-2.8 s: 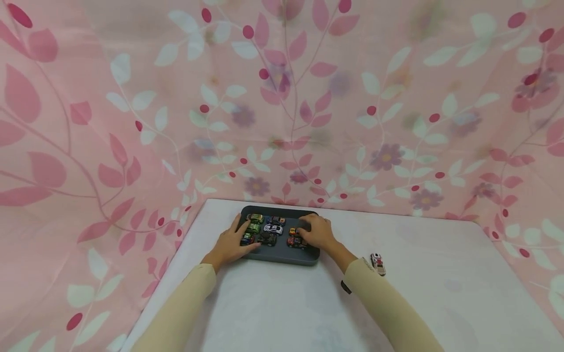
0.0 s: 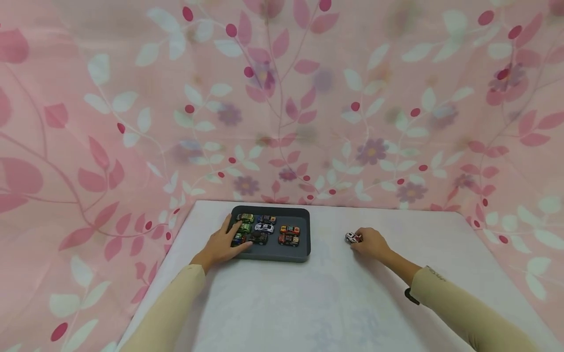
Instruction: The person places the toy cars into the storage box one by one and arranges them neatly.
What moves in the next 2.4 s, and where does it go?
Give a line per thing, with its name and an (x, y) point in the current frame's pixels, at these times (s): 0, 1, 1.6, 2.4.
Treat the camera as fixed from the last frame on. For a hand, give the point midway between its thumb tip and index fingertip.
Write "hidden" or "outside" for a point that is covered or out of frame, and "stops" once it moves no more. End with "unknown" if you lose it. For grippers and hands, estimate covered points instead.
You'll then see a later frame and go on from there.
white and red toy car: (354, 238) (293, 210) (289, 219) (289, 220)
right hand: (352, 243) (292, 213) (287, 220) (303, 209)

